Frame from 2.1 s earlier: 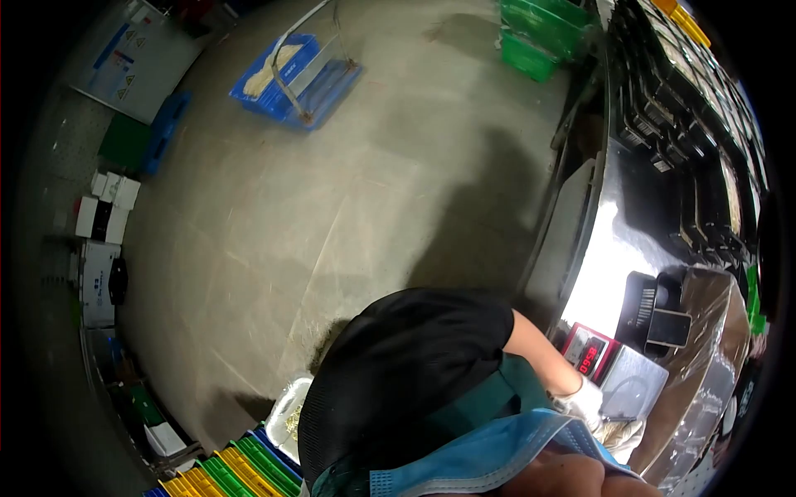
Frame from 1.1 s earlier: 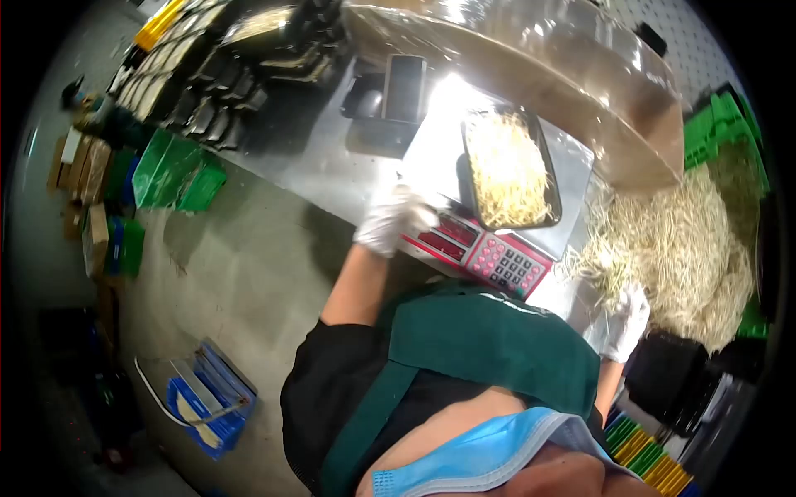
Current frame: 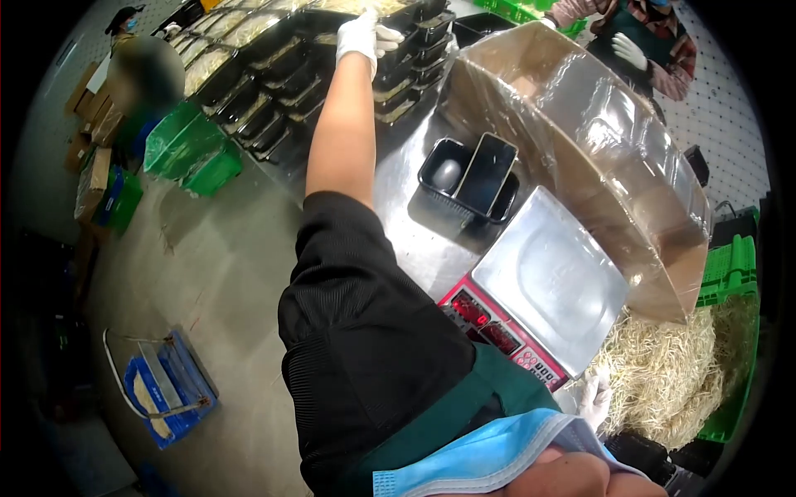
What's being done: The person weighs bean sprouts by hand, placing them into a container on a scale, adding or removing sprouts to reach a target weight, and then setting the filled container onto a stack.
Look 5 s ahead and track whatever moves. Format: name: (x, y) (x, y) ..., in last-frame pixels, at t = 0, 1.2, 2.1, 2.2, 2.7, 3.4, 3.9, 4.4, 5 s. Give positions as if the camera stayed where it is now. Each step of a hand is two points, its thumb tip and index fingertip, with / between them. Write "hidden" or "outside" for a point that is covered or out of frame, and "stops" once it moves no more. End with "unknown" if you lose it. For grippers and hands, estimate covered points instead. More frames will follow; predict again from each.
black plastic tray: hidden (641, 476) (606, 310) (606, 310) (606, 310) (606, 310) (589, 287) (589, 295) (592, 309)
handful of bean sprouts: hidden hidden hidden hidden hidden (623, 356) (626, 363) (638, 363) (604, 327)
left hand: (375, 7)/(387, 25) (607, 392)/(635, 354) (604, 357)/(619, 330) (607, 383)/(624, 368) (594, 400)/(610, 384) (601, 346)/(620, 322) (573, 320)/(551, 264) (581, 313)/(585, 311) (598, 310)/(593, 285)
right hand: (598, 382)/(600, 371) (646, 478)/(650, 480) (652, 381)/(692, 344) (636, 379)/(674, 338) (620, 374)/(644, 324) (615, 381)/(625, 354) (622, 373)/(636, 352) (632, 372)/(643, 359) (583, 329)/(605, 314)

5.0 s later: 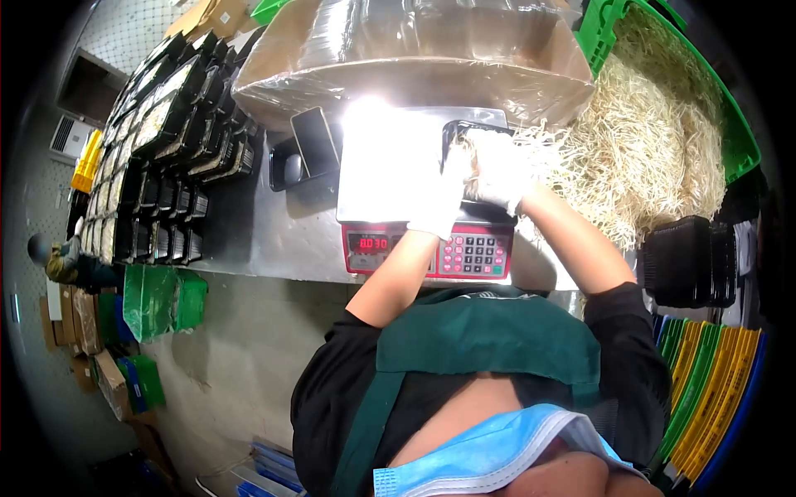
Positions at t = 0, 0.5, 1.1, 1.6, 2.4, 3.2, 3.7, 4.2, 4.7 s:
black plastic tray: (488, 157) (502, 172) (498, 171) (489, 184) hidden hidden (493, 144) (494, 154) (494, 154)
handful of bean sprouts: (479, 159) (523, 176) hidden hidden hidden hidden hidden hidden hidden
left hand: (458, 151)/(444, 138) (517, 189)/(504, 142) (507, 175)/(499, 125) (503, 208)/(494, 134) (485, 160)/(467, 137) (498, 166)/(483, 152) (529, 148)/(495, 107) (576, 260)/(571, 224) (579, 247)/(584, 205)
right hand: (456, 178)/(470, 148) (542, 201)/(528, 145) (592, 143)/(575, 126) (518, 170)/(515, 129) (500, 187)/(487, 172) (511, 194)/(507, 169) (575, 211)/(590, 190) (637, 206)/(658, 178) (636, 171)/(638, 124)

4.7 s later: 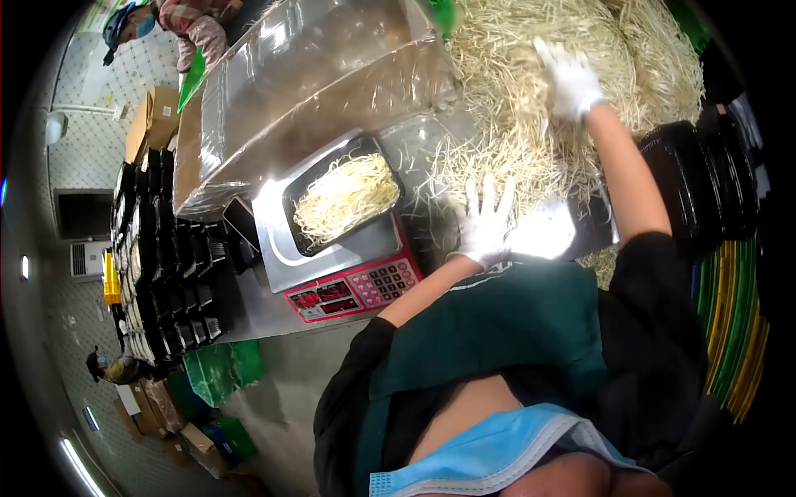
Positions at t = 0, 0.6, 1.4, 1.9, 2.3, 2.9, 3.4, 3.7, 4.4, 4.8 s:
handful of bean sprouts: hidden (559, 97) (500, 187) (541, 151) (500, 168) (472, 148) (339, 187) (354, 187) hidden hidden
left hand: (518, 224)/(502, 176) (483, 245)/(469, 197) (495, 208)/(474, 159) (482, 233)/(479, 196) (476, 252)/(452, 221) (377, 284)/(384, 266) (344, 195)/(299, 148) (357, 213)/(316, 153) (367, 216)/(331, 156) (360, 226)/(322, 160)
right hand: (564, 97)/(535, 38) (568, 86)/(559, 73) (513, 209)/(505, 151) (542, 166)/(525, 137) (506, 190)/(510, 139) (491, 175)/(471, 122) (353, 191)/(316, 165) (378, 176)/(348, 141) (448, 150)/(459, 147) (434, 232)/(424, 206)

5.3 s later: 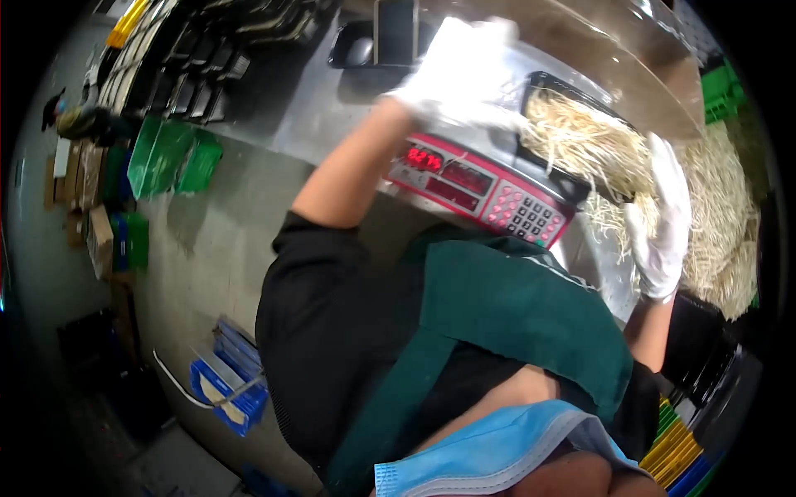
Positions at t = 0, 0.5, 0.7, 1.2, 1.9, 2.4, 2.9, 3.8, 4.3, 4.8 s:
black plastic tray: (582, 143) (581, 141) (583, 141) (581, 143) (567, 139) (569, 137) (571, 134) (566, 159) (568, 150) (564, 136)
clear plastic lid: hidden hidden hidden hidden hidden hidden hidden (609, 20) (717, 155) (585, 74)
left hand: (521, 120)/(519, 41) (582, 164)/(602, 92) (581, 162)/(599, 93) (585, 153)/(593, 109) (586, 156)/(604, 110) (599, 154)/(613, 135) (604, 171)/(617, 106) (586, 170)/(601, 95) (584, 193)/(607, 89) (544, 49)/(521, 15)
right hand: (631, 196)/(654, 147) (602, 163)/(613, 112) (618, 176)/(626, 126) (669, 196)/(666, 183) (598, 139)/(610, 112) (628, 189)/(631, 167) (603, 143)/(623, 101) (617, 12)/outside unknown

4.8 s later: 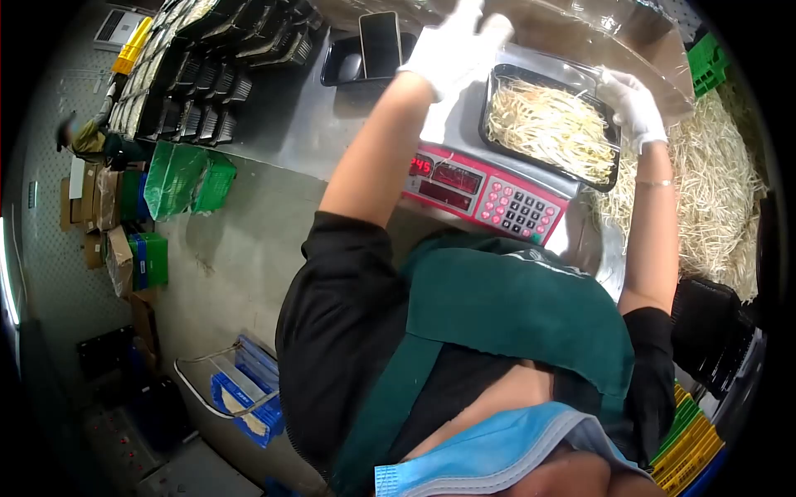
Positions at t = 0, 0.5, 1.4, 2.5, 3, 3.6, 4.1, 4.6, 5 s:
black plastic tray: (550, 127) (552, 138) (550, 118) (261, 94) stops
black plastic tray: hidden hidden hidden hidden hidden (699, 320) (658, 206) (544, 108) (544, 108)
clear plastic lid: (556, 60) (554, 135) (550, 118) (259, 95) stops
left hand: (509, 42)/(486, 12) (533, 79)/(516, 56) (442, 167)/(466, 162) (248, 108)/(255, 118) (582, 106)/(555, 70) (648, 246)/(662, 200) (616, 168)/(602, 140) (380, 50)/(352, 46) (409, 42)/(345, 27)
right hand: (599, 70)/(597, 70) (606, 120)/(596, 114) (648, 173)/(652, 161) (657, 185)/(672, 164) (533, 201)/(547, 198) (704, 340)/(700, 350) (640, 270)/(662, 236) (601, 185)/(641, 153) (609, 187)/(651, 154)

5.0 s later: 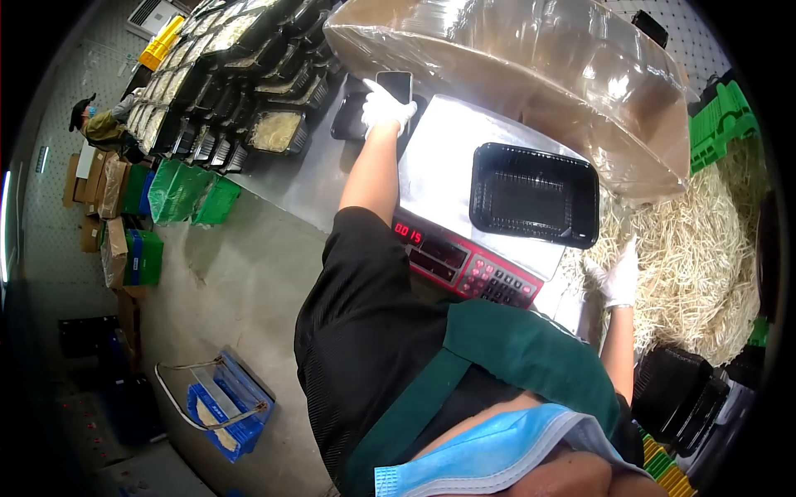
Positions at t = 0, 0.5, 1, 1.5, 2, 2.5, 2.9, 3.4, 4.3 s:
black plastic tray: (534, 195) (535, 193) (606, 279) (538, 205) (537, 198) (542, 196) (583, 233) (556, 218) (549, 223)
handful of bean sprouts: hidden (619, 255) (613, 293) (544, 217) (545, 211) (551, 210) (586, 251) hidden hidden
handful of bean sprouts: hidden hidden hidden hidden (677, 257) (641, 259) (654, 260) (568, 209) (574, 244)
left hand: (419, 106)/(361, 81) (486, 190)/(460, 137) (589, 268)/(614, 238) (495, 227)/(503, 172) (493, 211)/(499, 170) (498, 215)/(490, 171) (567, 221)/(571, 208) (558, 192)/(541, 141) (565, 255)/(559, 206)
right hand: (590, 263)/(637, 233) (615, 259)/(627, 239) (599, 306)/(614, 267) (660, 284)/(690, 240) (668, 282)/(679, 243) (640, 270)/(651, 242) (663, 280)/(673, 251) (528, 226)/(537, 179) (662, 264)/(661, 233)

